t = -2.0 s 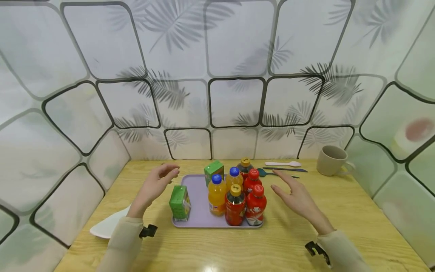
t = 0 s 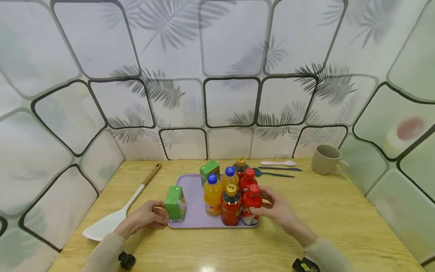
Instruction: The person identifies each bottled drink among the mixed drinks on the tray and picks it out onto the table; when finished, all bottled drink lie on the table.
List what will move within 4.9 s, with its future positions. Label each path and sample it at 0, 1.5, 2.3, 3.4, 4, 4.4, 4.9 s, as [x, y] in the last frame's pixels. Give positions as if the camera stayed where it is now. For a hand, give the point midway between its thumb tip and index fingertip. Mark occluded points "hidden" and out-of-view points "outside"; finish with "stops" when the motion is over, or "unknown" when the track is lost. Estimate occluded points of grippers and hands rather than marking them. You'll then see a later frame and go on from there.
red bottle with red cap: [251, 206] [263, 200] [285, 189] [308, 180] [312, 178] [316, 177] [317, 176]
right hand: [251, 197] [262, 192] [286, 181] [308, 172] [313, 169] [317, 168] [318, 167]

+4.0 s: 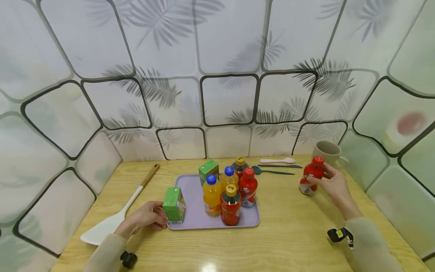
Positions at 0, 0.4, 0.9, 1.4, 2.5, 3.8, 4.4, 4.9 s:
red bottle with red cap: [313, 176] [317, 174] [317, 174] [320, 173] stops
right hand: [313, 167] [317, 166] [318, 165] [320, 163] [324, 167] [264, 187] [256, 184] [251, 181]

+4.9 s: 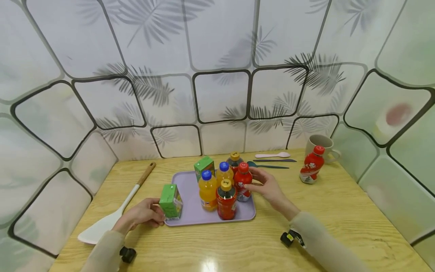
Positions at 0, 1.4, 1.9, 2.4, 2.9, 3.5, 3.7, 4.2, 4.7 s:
red bottle with red cap: [243, 182] [248, 183] [261, 177] [275, 174] [285, 173] [294, 171] stops
right hand: [246, 176] [249, 175] [262, 169] [276, 166] [286, 165] [297, 163] [297, 163] [297, 161] [299, 159]

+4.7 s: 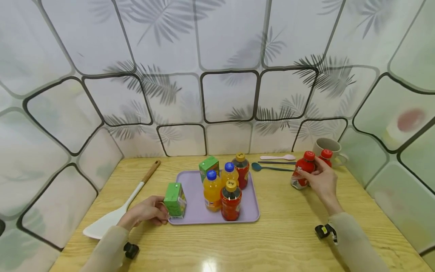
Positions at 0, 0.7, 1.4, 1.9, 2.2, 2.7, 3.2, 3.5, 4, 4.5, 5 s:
right hand: [305, 162] [305, 162] [310, 163] [297, 168] [287, 170] [267, 179] [254, 185] [249, 189] [240, 193] [234, 193] [231, 194]

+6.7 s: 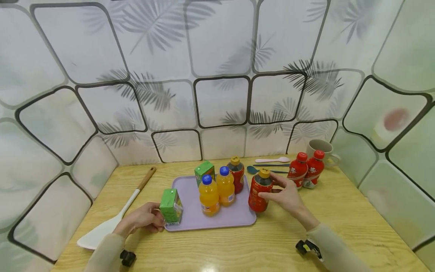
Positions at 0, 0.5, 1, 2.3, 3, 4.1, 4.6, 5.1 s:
dark tea bottle with red label and yellow cap: [260, 192] [276, 187] [289, 189] [322, 185] stops
right hand: [264, 181] [279, 178] [292, 179] [326, 175] [328, 175] [332, 174] [334, 173] [317, 174]

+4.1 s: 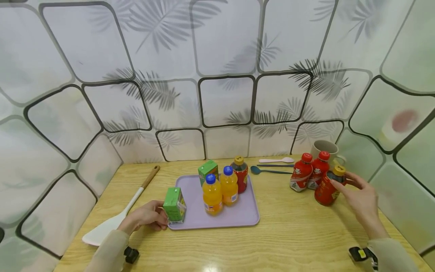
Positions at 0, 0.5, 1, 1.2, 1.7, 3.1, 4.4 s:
right hand: [337, 176] [339, 175] [322, 175] [314, 175] [289, 180] [249, 176] [238, 167]

